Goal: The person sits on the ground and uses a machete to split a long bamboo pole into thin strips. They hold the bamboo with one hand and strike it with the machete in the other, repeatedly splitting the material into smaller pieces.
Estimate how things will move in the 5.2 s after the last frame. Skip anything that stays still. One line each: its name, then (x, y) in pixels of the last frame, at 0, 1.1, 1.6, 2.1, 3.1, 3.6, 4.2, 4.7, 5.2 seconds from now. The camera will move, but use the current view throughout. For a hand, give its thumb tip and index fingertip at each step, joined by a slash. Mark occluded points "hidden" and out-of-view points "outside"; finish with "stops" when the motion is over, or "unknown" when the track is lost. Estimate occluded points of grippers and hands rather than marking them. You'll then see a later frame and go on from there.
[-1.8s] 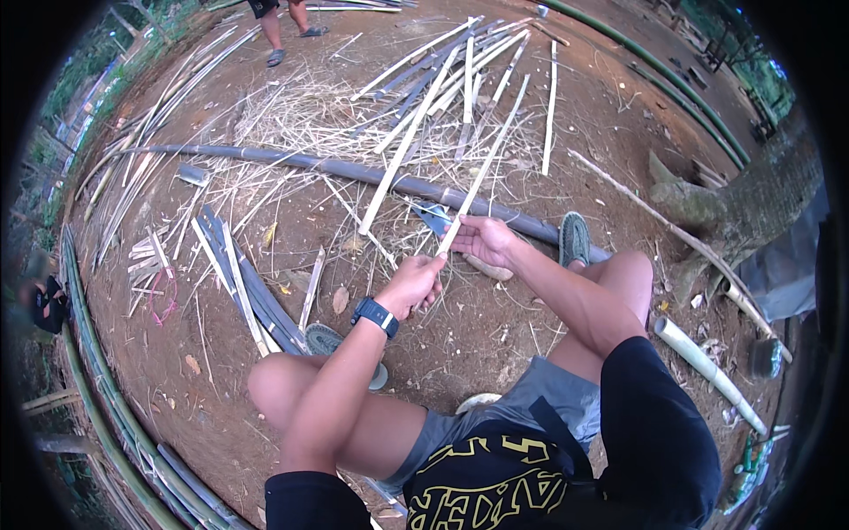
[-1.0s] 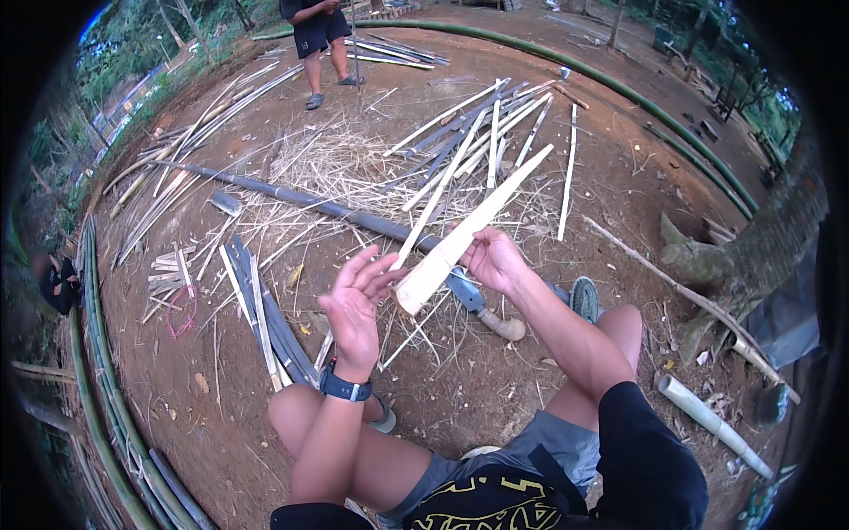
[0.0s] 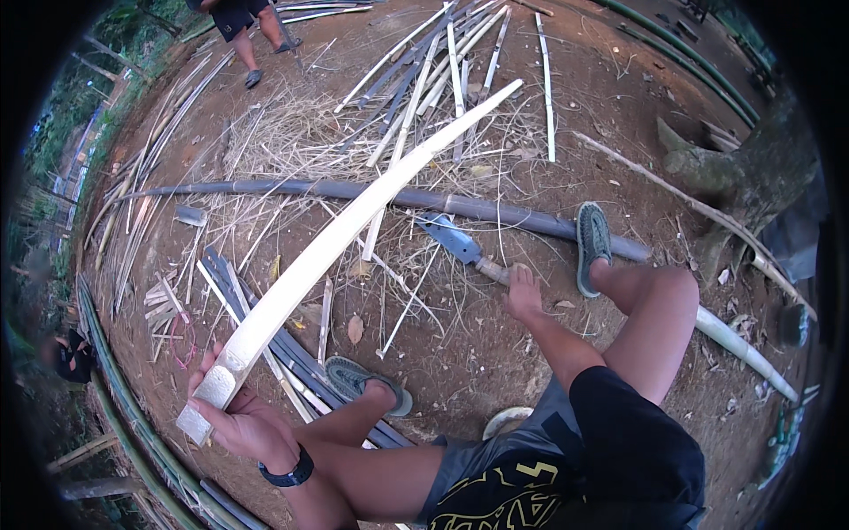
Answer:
wide split bamboo slat: (350, 223) (332, 224) (265, 189) (330, 220) (304, 227) (291, 248) (295, 247) (273, 283) (266, 307)
machete with wooden handle: (474, 257) (453, 250) (538, 211) (434, 236) (431, 258) (400, 342) (408, 226) (377, 262) (379, 293)
left hand: (191, 405)/(197, 367) (179, 399)/(185, 346) (80, 425)/(101, 301) (137, 465)/(155, 380) (116, 483)/(128, 427) (120, 491)/(133, 450) (124, 499)/(133, 458) (126, 515)/(136, 482) outside/(151, 510)
right hand: (506, 297)/(515, 272) (462, 271)/(477, 263) (528, 256)/(535, 236) (448, 255)/(454, 211) (436, 267)/(437, 228) (427, 302)/(419, 259) (448, 251)/(446, 221) (440, 282)/(434, 234) (469, 300)/(447, 272)

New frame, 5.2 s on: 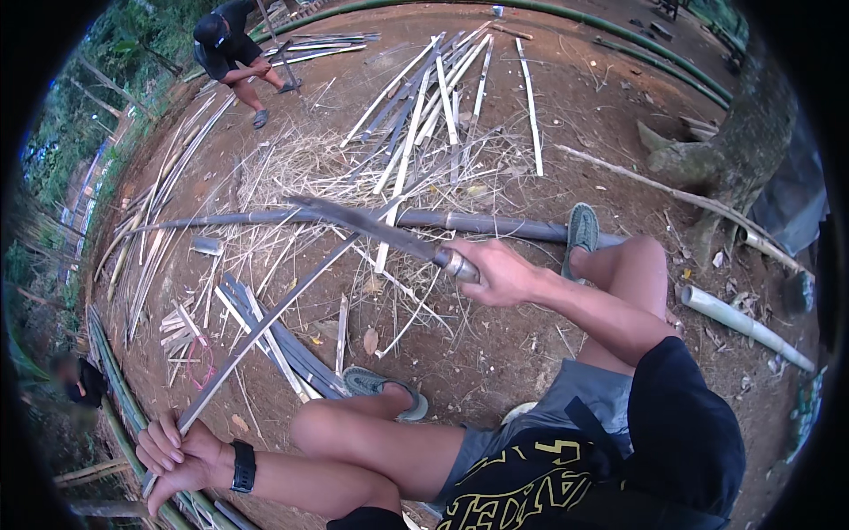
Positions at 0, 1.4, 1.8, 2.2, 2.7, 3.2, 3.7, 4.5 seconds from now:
wide split bamboo slat: (300, 288) (331, 271) (325, 287) (322, 298) (324, 289) (321, 292) (334, 276) (298, 281)
machete with wooden handle: (398, 238) (440, 223) (397, 263) (407, 256) (361, 323) (350, 326) (375, 304) (399, 236)
left hand: (147, 511)/(166, 472) (144, 482)/(173, 468) (163, 472)/(180, 457) (164, 490)/(179, 472) (168, 492)/(178, 457) (163, 490)/(175, 468) (159, 498)/(175, 475) (189, 411)/(207, 332)
right hand: (471, 280)/(451, 258) (477, 273)/(468, 260) (451, 303)/(437, 288) (458, 291)/(450, 285) (432, 344)/(419, 332) (422, 350)/(406, 333) (445, 322)/(429, 313) (449, 264)/(448, 248)

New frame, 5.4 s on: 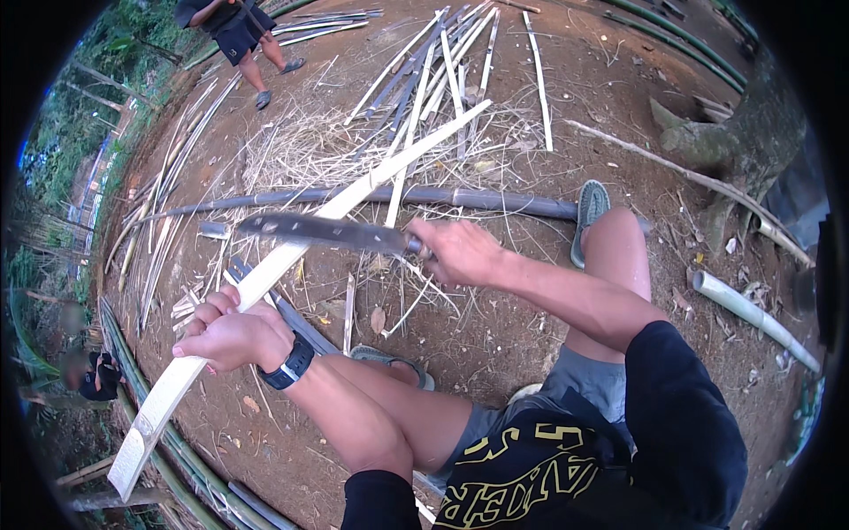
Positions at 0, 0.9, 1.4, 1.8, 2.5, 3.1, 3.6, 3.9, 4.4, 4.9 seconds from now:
wide split bamboo slat: (281, 260) (286, 263) (297, 266) (322, 309) (330, 312) (321, 306) (287, 292) (249, 260) (275, 297) (285, 297)
machete with wooden handle: (365, 237) (434, 170) (438, 168) (380, 275) (477, 191) (506, 194) (499, 244) (499, 252) (501, 243) (313, 329)
left hand: (173, 351)/(204, 327) (161, 360)/(200, 349) (138, 442)/(170, 435) outside/(187, 506) (178, 500)/(198, 490) (172, 491)/(194, 486) (136, 496)/(140, 451) unknown
right hand: (442, 250)/(427, 240) (479, 203)/(470, 192) (497, 197)/(482, 190) (460, 276)/(442, 270) (512, 215)/(508, 204) (538, 214)/(541, 206) (521, 268)/(524, 265) (523, 279)/(527, 272) (519, 270)/(524, 263) (390, 347)/(381, 326)

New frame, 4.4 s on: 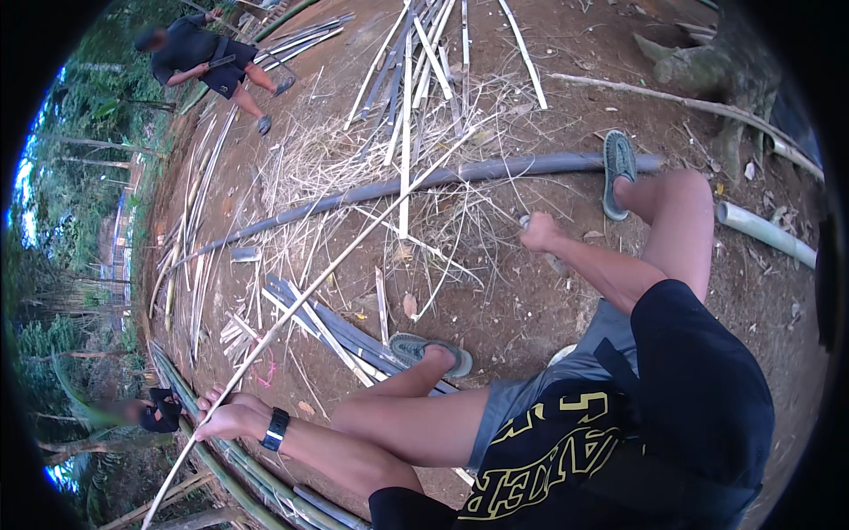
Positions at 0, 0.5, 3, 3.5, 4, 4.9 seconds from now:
wide split bamboo slat: (297, 305) (303, 302) hidden hidden (288, 301) (261, 349)
machete with wooden handle: (504, 212) (325, 323) (416, 265) (373, 277) (375, 281) (446, 254)
right hand: (527, 235)/(532, 227) (397, 328)/(386, 310) (466, 293)/(459, 286) (433, 305)/(422, 294) (440, 306)/(429, 297) (484, 277)/(480, 274)

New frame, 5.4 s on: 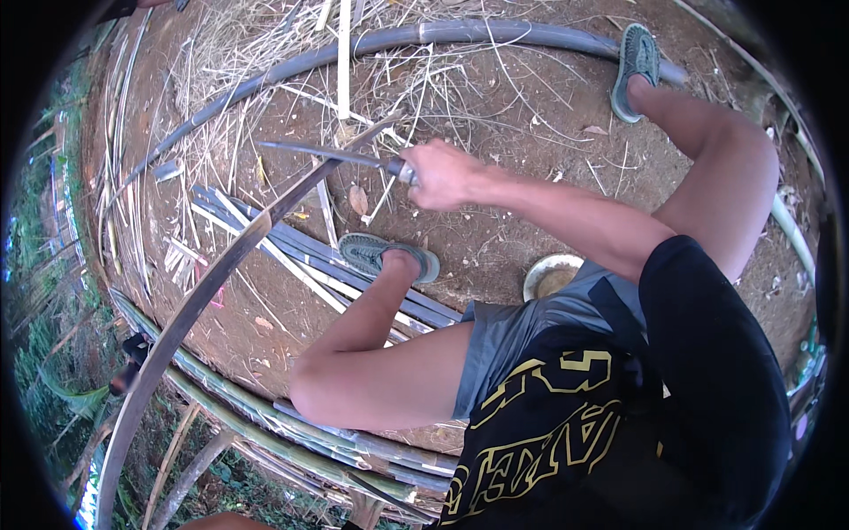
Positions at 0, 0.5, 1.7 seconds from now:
machete with wooden handle: (358, 159) (381, 136) (456, 141)
right hand: (432, 190)/(417, 179) (437, 163)/(427, 160) (489, 176)/(494, 168)

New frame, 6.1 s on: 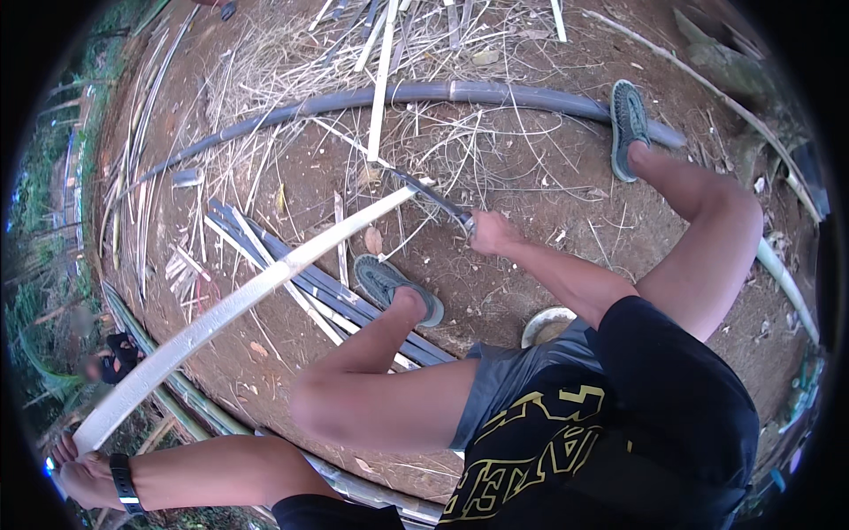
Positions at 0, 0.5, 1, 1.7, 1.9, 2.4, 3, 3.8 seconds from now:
wide split bamboo slat: (241, 299) (237, 287) (257, 326) (245, 316) (250, 316) (242, 300) (223, 300) (213, 306)
machete with wooden handle: (440, 201) (443, 197) (400, 214) (437, 200) (441, 198) (439, 208) (381, 231) (387, 220)
right hand: (479, 234)/(473, 222) (483, 237)/(484, 228) (452, 248)/(439, 234) (483, 234)/(477, 228) (492, 226)/(488, 221) (475, 244)/(471, 235) (442, 272)/(434, 260) (448, 254)/(431, 238)

